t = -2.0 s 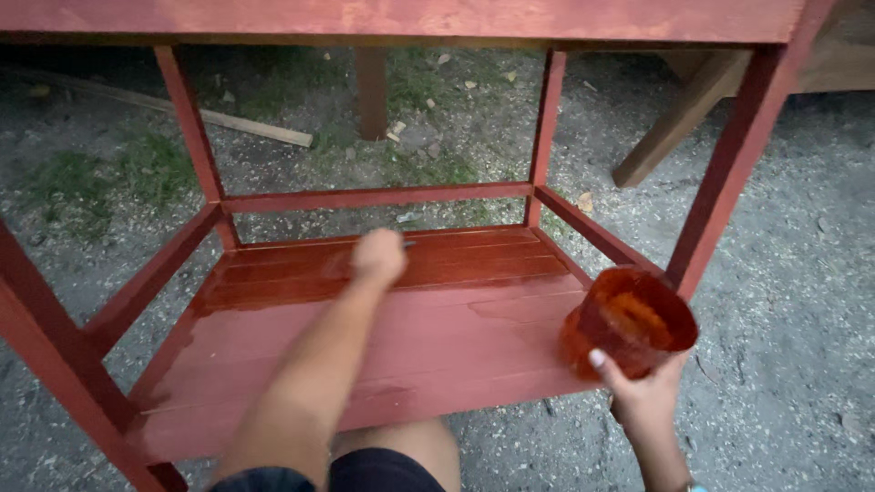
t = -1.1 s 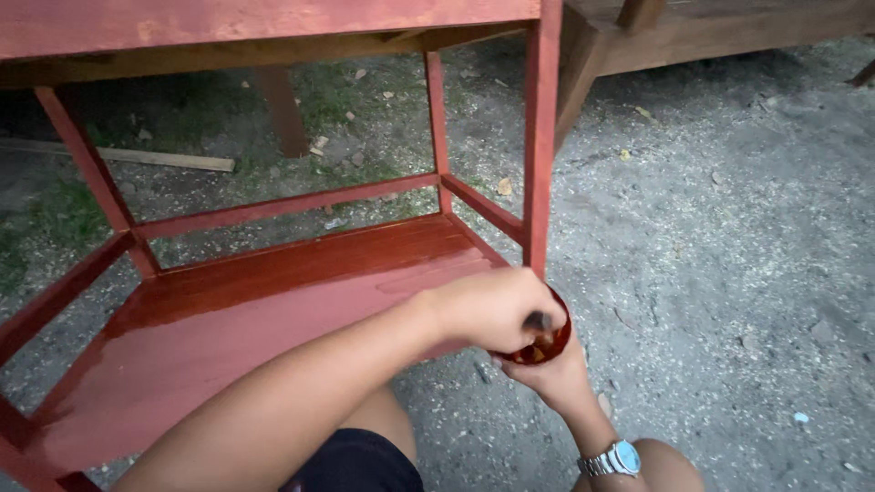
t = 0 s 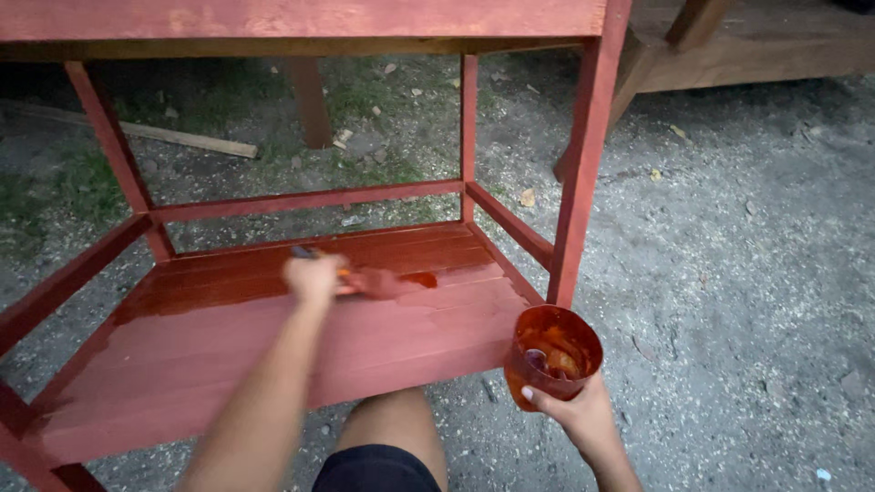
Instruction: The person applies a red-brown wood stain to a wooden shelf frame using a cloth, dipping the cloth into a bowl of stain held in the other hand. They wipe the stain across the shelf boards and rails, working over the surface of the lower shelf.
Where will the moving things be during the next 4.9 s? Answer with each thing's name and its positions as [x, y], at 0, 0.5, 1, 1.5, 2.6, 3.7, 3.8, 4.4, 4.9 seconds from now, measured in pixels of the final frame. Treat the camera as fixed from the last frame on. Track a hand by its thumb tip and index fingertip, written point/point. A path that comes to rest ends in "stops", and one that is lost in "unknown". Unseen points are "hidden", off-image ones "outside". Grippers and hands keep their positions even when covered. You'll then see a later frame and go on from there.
paintbrush with black and orange handle: [349, 276] [327, 270] [468, 256] [267, 275] [224, 287] [265, 299] [230, 304] [165, 297] [171, 306]
cut plastic bottle cup of red-brown stain: [552, 358] [566, 372] [573, 387] [541, 365] [539, 336] [414, 300] [413, 299] [418, 297] [411, 299]
left hand: [342, 256]/[329, 259] [326, 249]/[319, 244] [464, 230]/[467, 237] [270, 239]/[260, 243] [255, 271]/[257, 273] [287, 287]/[289, 289] [246, 289]/[250, 294] [163, 272]/[161, 280] [177, 303]/[186, 289]
right hand: [529, 392]/[552, 346] [541, 408]/[563, 361] [547, 423]/[569, 381] [515, 401]/[546, 350] [515, 373]/[536, 320] [391, 338]/[415, 289] [391, 334]/[416, 287] [395, 332]/[417, 293] [388, 333]/[410, 295]

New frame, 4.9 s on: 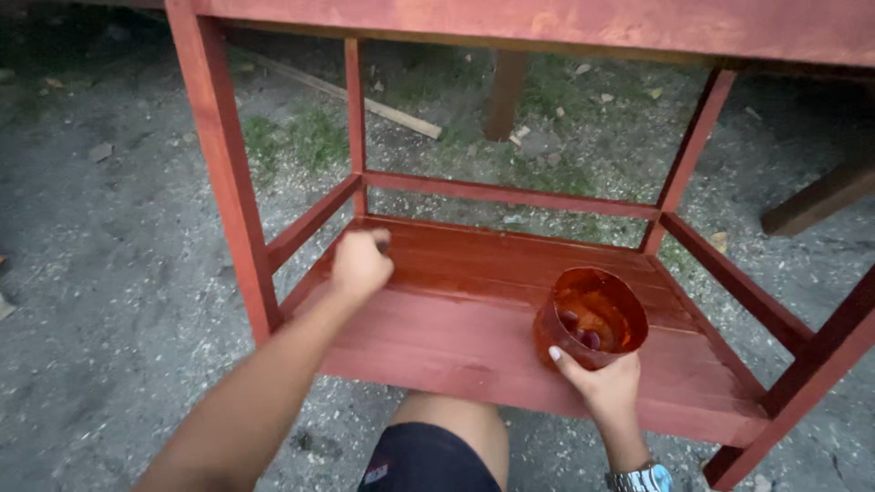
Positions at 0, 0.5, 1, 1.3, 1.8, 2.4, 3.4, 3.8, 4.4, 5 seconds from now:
paintbrush with black and orange handle: [366, 258] [356, 262] [354, 256] [385, 247] [486, 264] [421, 234] [493, 263] [575, 272] [357, 239] [522, 260]
cut plastic bottle cup of red-brown stain: [589, 321] [599, 321] [604, 317] [616, 320] [675, 328] [658, 321] [655, 327] [661, 328] [658, 327] [667, 325]
left hand: [371, 257]/[380, 248] [366, 259]/[367, 234] [363, 257]/[366, 227] [395, 249]/[400, 226] [482, 258]/[477, 251] [430, 200]/[426, 195] [531, 257]/[520, 240] [605, 246]/[586, 241] [371, 209]/[360, 218] [546, 232]/[537, 243]
right hand: [557, 348]/[588, 315] [560, 350]/[590, 318] [567, 345]/[596, 313] [577, 350]/[610, 315] [633, 348]/[682, 319] [620, 340]/[673, 312] [610, 345]/[676, 321] [615, 346]/[676, 322] stops

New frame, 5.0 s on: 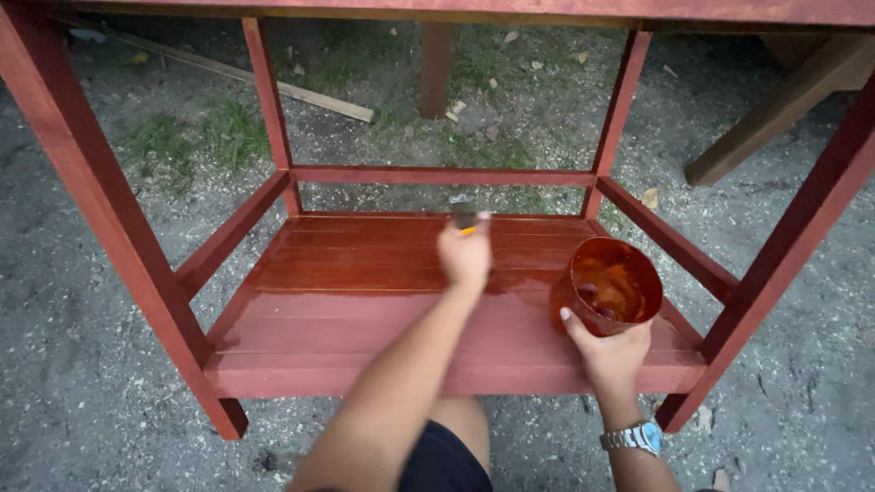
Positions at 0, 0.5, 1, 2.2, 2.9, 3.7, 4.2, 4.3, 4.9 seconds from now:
paintbrush with black and orange handle: [466, 241] [395, 254] [513, 256] [460, 246] [407, 253] [385, 270] [472, 258] [491, 263] [569, 265]
cut plastic bottle cup of red-brown stain: [607, 288] [666, 297] [677, 301] [667, 303] [674, 300] [671, 295] [701, 347] [705, 373] [687, 411]
left hand: [486, 209]/[479, 222] [399, 205]/[394, 217] [515, 208]/[508, 213] [465, 201]/[457, 212] [408, 211]/[399, 221] [376, 266]/[388, 275] [468, 261]/[471, 255] [490, 269]/[487, 259] [564, 270]/[561, 259]
right hand: [565, 309]/[615, 282] [614, 313]/[658, 293] [625, 314]/[679, 297] [616, 316]/[688, 300] [623, 312]/[706, 301] [624, 308]/[703, 290] [646, 361]/[699, 337] [649, 389]/[703, 362] [644, 433]/[692, 398]

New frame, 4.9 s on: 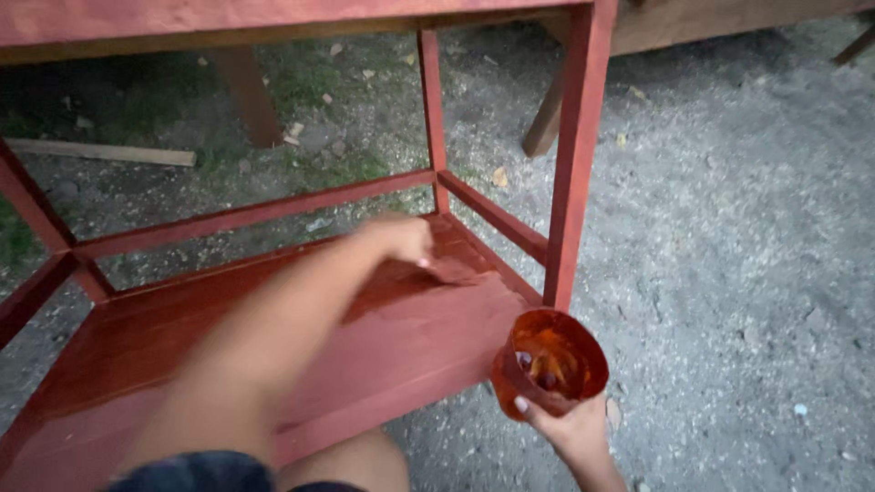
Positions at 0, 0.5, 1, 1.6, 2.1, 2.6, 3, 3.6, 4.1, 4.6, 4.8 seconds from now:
paintbrush with black and orange handle: [428, 261] [457, 254] [399, 273] [469, 245] [460, 247] [469, 242] [477, 270] [568, 375] [467, 275] [314, 306] [405, 278]
cut plastic bottle cup of red-brown stain: [550, 365] [545, 355] [543, 354] [559, 368] [569, 364] [555, 352] [549, 345] [574, 380] [551, 352] [545, 357] [530, 367]
left hand: [424, 267]/[420, 257] [454, 258]/[445, 253] [386, 277]/[377, 273] [475, 238]/[464, 230] [465, 239]/[454, 235] [451, 245]/[457, 244] [458, 277]/[472, 253] [558, 377]/[546, 369] [451, 279]/[453, 264] [306, 313]/[305, 303] [400, 284]/[393, 279]
right hand: [520, 400]/[551, 351] [521, 392]/[544, 344] [519, 389]/[540, 339] [535, 410]/[563, 359] [543, 402]/[563, 352] [528, 390]/[555, 341] [528, 385]/[567, 328] [528, 401]/[572, 335] [524, 383]/[558, 333] [522, 389]/[550, 337] [513, 404]/[536, 348]

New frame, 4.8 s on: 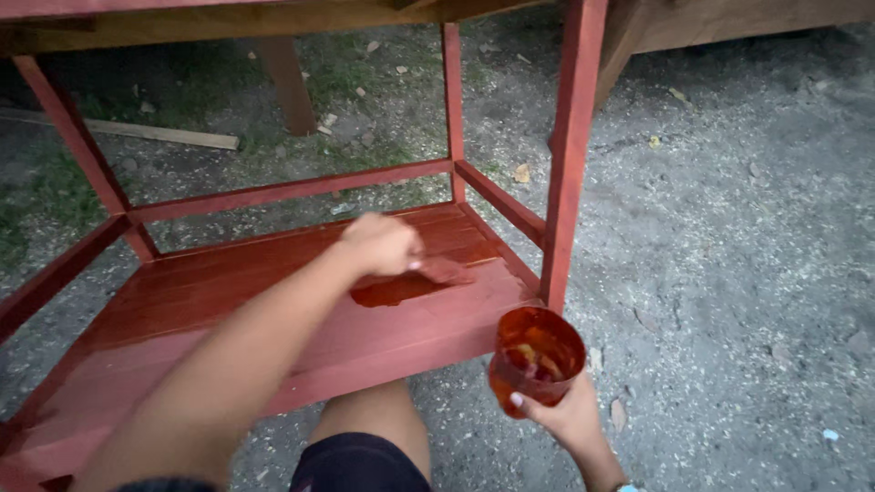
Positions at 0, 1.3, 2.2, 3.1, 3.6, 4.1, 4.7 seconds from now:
paintbrush with black and orange handle: [421, 265] [184, 324] [472, 250] [421, 248] [460, 250] [489, 242] [408, 205]
cut plastic bottle cup of red-brown stain: [536, 361] [514, 327] [505, 351] [517, 353] [531, 343] [580, 358] [539, 336]
left hand: [416, 270]/[410, 265] [172, 331]/[175, 317] [463, 246]/[461, 241] [415, 246]/[409, 243] [450, 254]/[447, 249] [491, 221]/[487, 219] [410, 210]/[404, 199]
right hand: [516, 395]/[544, 343] [497, 357]/[528, 305] [496, 388]/[513, 326] [511, 392]/[514, 335] [523, 378]/[537, 324] [567, 391]/[583, 342] [528, 373]/[543, 313]

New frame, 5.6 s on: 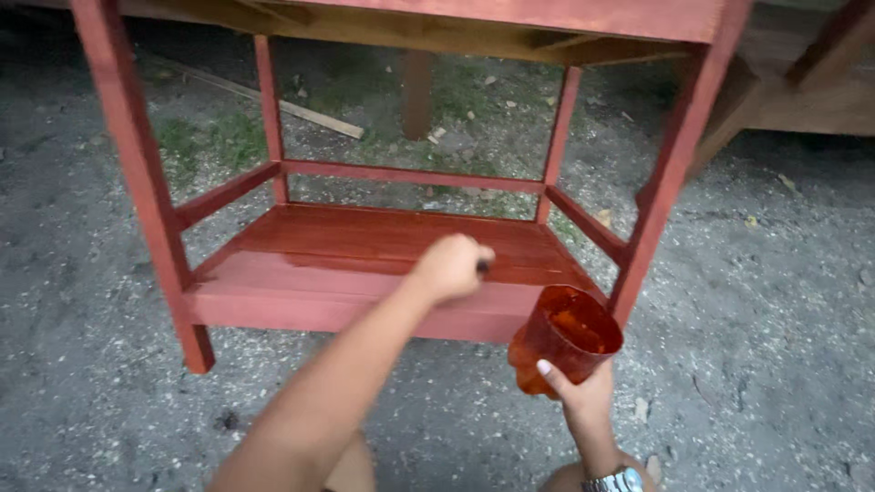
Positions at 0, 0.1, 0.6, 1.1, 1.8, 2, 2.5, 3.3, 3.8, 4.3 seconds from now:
paintbrush with black and orange handle: [465, 267] [462, 282] [283, 240] [334, 250] [326, 252] [263, 245] [383, 265] [452, 261] [381, 243] [425, 265]
cut plastic bottle cup of red-brown stain: [565, 342] [559, 335] [497, 316] [481, 319] [493, 319] [514, 320] [517, 316] [551, 333] [556, 327] [546, 333]
left hand: [476, 275]/[486, 268] [469, 286]/[477, 279] [297, 248]/[309, 238] [346, 253]/[345, 255] [340, 251]/[339, 253] [297, 238]/[301, 237] [408, 267]/[414, 264] [475, 268]/[475, 262] [388, 246]/[379, 247] [442, 275]/[456, 257]
right hand: [541, 362]/[581, 326] [535, 357]/[572, 321] [476, 341]/[512, 301] [462, 345]/[494, 302] [476, 346]/[507, 301] [495, 345]/[526, 302] [497, 339]/[533, 300] [528, 354]/[570, 315] [532, 345]/[573, 311] [524, 351]/[560, 314]

